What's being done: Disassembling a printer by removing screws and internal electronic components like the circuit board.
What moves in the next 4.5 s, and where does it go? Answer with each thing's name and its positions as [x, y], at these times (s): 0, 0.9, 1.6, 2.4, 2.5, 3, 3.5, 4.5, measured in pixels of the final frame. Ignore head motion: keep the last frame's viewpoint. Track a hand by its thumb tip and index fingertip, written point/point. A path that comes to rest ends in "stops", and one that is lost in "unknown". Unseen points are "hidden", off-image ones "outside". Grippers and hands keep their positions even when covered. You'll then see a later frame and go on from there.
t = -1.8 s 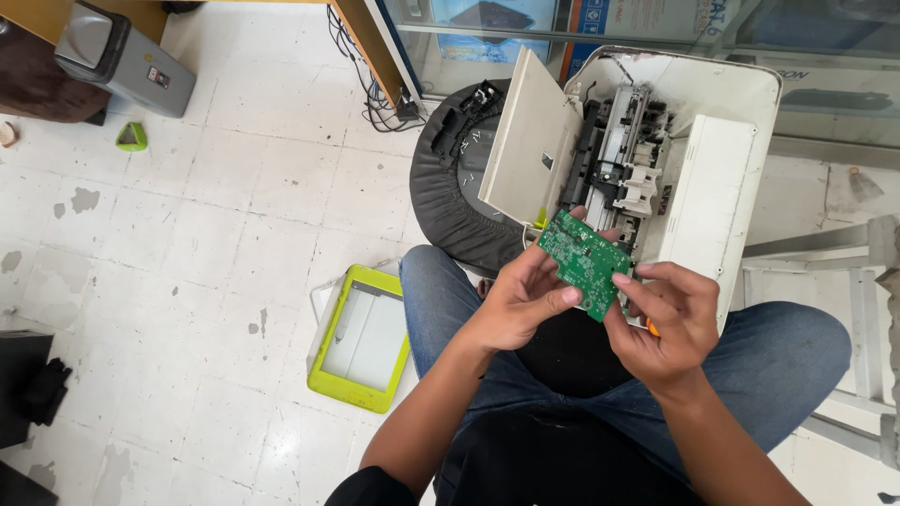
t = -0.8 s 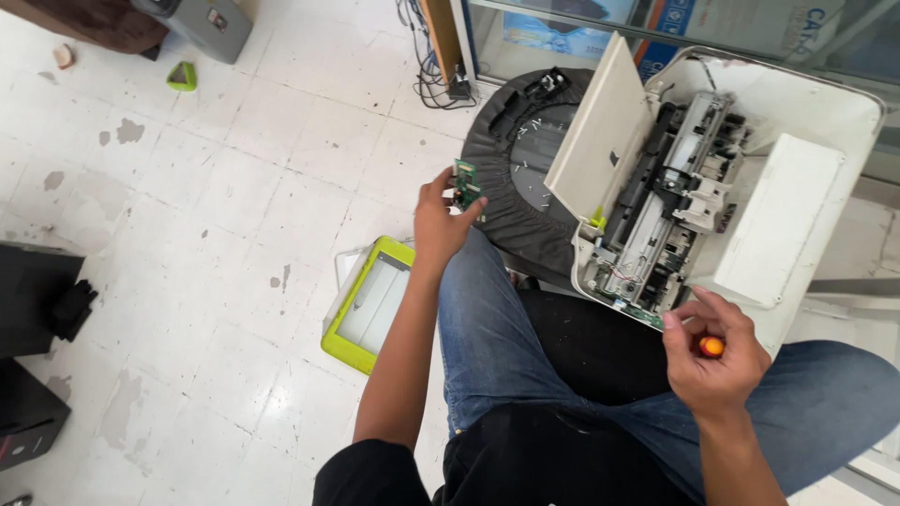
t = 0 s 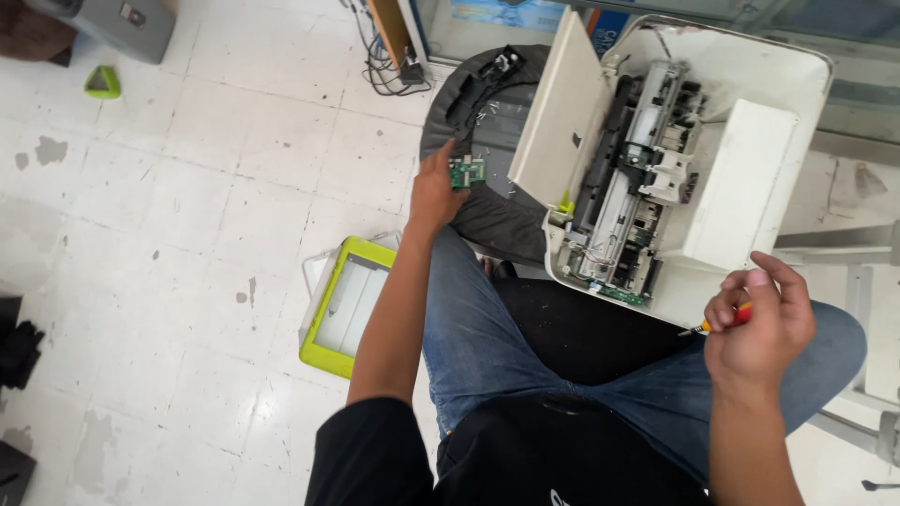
red and yellow screwdriver: [728, 318] [701, 251] [702, 266] [691, 276] [696, 282] [687, 288] [674, 294] [659, 292]
left hand: [467, 194]/[451, 140] [670, 253]/[680, 242] [621, 270]/[631, 240] [578, 266]/[587, 253] [586, 271]/[581, 261] [575, 251]/[595, 252] [587, 278]/[595, 271] [594, 267]/[606, 272]
right hand: [753, 275]/[754, 261] [724, 241]/[709, 229] [708, 269]/[709, 259] [685, 277]/[694, 269] [691, 283]/[701, 271] [681, 292]/[680, 279] [668, 296]/[666, 287] [653, 298]/[651, 287]

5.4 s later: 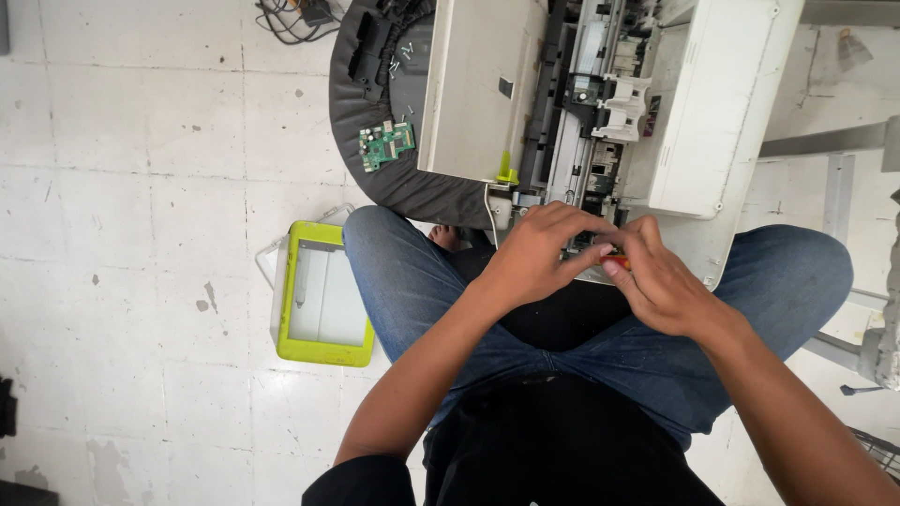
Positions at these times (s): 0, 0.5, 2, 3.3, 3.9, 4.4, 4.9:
left hand: [604, 250]/[611, 230] [583, 259]/[608, 241] [595, 281]/[614, 261] [592, 273]/[610, 256] [596, 276]/[610, 258] [592, 274]/[611, 258] [596, 277]/[613, 265]
right hand: [606, 265]/[601, 243] [597, 268]/[611, 264] [610, 275]/[599, 267] [601, 274]/[617, 269] [599, 279]/[622, 270] [602, 293]/[614, 270] [602, 293]/[596, 286]

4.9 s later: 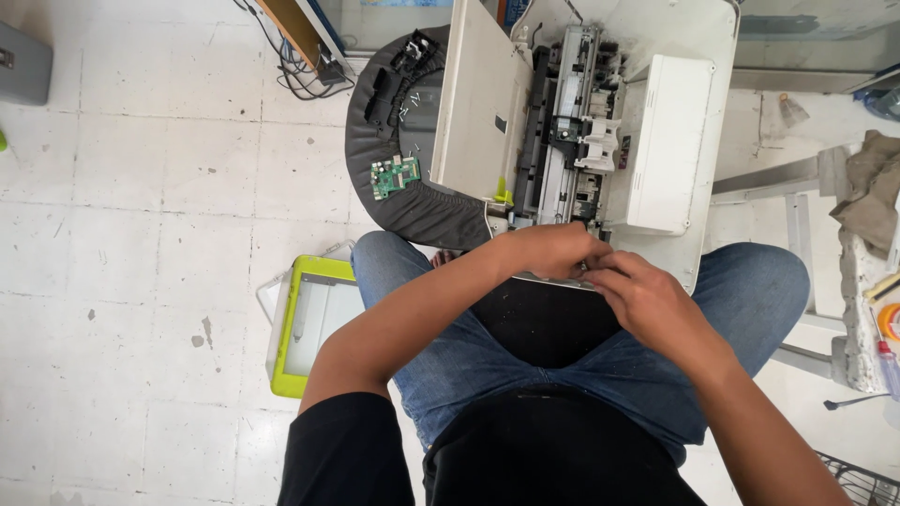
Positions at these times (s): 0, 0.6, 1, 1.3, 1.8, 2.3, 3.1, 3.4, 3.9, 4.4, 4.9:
left hand: [585, 283]/[600, 271] [578, 282]/[587, 271] [580, 283]/[615, 258] [577, 285]/[605, 265] [585, 284]/[608, 263] [587, 287]/[621, 251] [575, 280]/[607, 257] [580, 285]/[611, 261] [584, 284]/[610, 259] [582, 285]/[613, 245] [581, 285]/[610, 246]
right hand: [591, 288]/[586, 283] [587, 287]/[585, 288] [586, 277]/[594, 271] [582, 293]/[583, 280] [590, 282]/[584, 280] [586, 275]/[602, 274] [584, 283]/[596, 274] [590, 283]/[587, 273] [589, 274]/[579, 277] [594, 272]/[593, 263] [590, 273]/[587, 262]

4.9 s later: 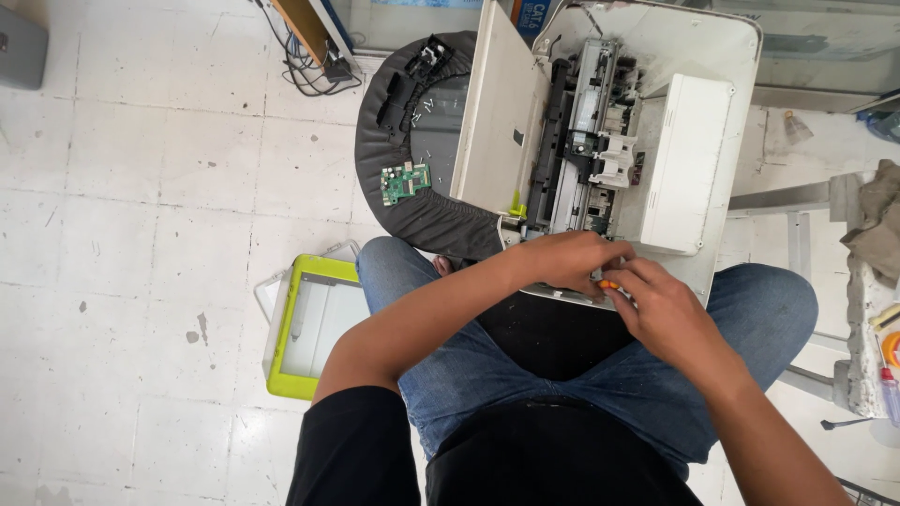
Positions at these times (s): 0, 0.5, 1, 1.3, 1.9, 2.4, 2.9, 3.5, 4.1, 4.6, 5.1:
red and yellow screwdriver: [607, 284] [597, 265] [587, 268] [582, 261] [510, 284] hidden hidden hidden hidden hidden hidden
narrow green circuit strip with ribbon cable: hidden [592, 289] [596, 288] [598, 284] [640, 279] [626, 274] [618, 277] [594, 284] [506, 287] [485, 279] [486, 263]
left hand: [595, 302]/[626, 264] [587, 289]/[605, 261] [583, 286]/[591, 267] [583, 280]/[589, 262] [509, 259]/[508, 255] [614, 284]/[612, 259] [607, 279]/[603, 268] [585, 280]/[574, 276] [498, 280]/[495, 279] [474, 277]/[474, 274] [464, 252]/[457, 246]
right hand: [607, 293]/[605, 281] [625, 278]/[617, 265] [600, 292]/[600, 284] [619, 282]/[610, 276] [667, 277]/[656, 270] [643, 274]/[629, 263] [631, 279]/[618, 270] [606, 283]/[594, 275] [515, 284]/[518, 270] [500, 275]/[504, 266] [508, 262]/[516, 258]

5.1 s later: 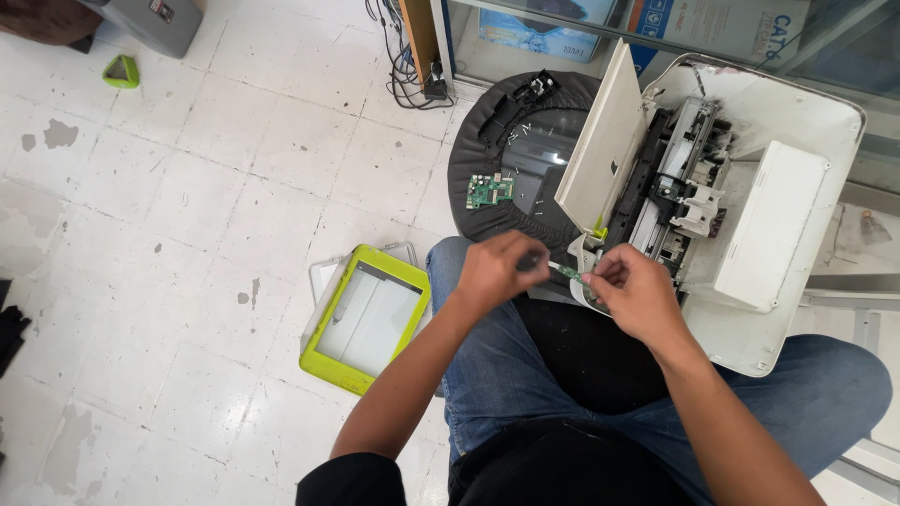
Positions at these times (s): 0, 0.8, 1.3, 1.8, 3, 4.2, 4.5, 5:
red and yellow screwdriver: hidden hidden [500, 273] [487, 239] [527, 283] [617, 365] [617, 365] [609, 362]
narrow green circuit strip with ribbon cable: [570, 273] [588, 307] [565, 274] [529, 245] [485, 172] stops
left hand: [549, 260]/[543, 253] [524, 204]/[521, 201] [540, 261]/[537, 259] [529, 236]/[519, 231] [510, 242]/[526, 254] [697, 307]/[671, 311] [695, 306]/[673, 315] [699, 310]/[676, 300]
right hand: [590, 277]/[599, 274] [613, 315]/[625, 315] [593, 292]/[608, 294] [580, 295]/[583, 293] [563, 352]/[570, 320] [621, 377]/[613, 372] stops

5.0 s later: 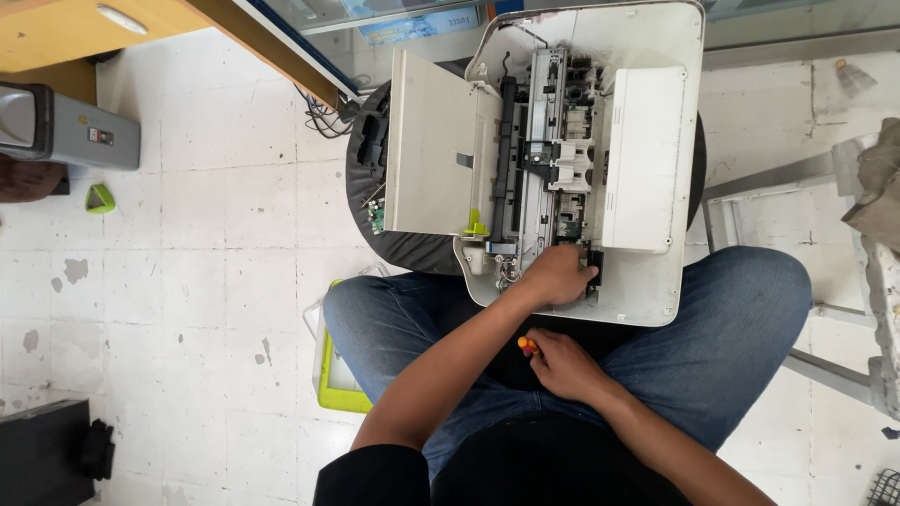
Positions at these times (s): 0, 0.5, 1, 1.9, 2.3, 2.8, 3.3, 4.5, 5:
red and yellow screwdriver: [526, 344] [551, 385] [544, 280] [543, 292] [589, 223] [611, 168] [588, 127] [612, 116] [621, 115]
open white printer: [571, 166] [564, 164] [557, 162] [550, 168] [549, 171] [558, 167] stops
white and black print carriage: [564, 163] [564, 163] [564, 163] [564, 163] [564, 163] [564, 163] [564, 163] [560, 156] [562, 97]
left hand: [595, 268]/[582, 259] [481, 231]/[479, 211] [482, 247]/[487, 239] [467, 284]/[474, 274] [510, 289]/[514, 261] [532, 270]/[527, 251] [554, 224]/[535, 184] [538, 195]/[559, 147] [551, 127]/[557, 95]
right hand: [536, 356]/[527, 354] [537, 378]/[540, 383] [538, 280]/[555, 281] [537, 305]/[554, 294] [570, 233]/[575, 247] [606, 170]/[601, 163] [580, 128]/[589, 127] [602, 115]/[608, 118] [612, 115]/[613, 112]

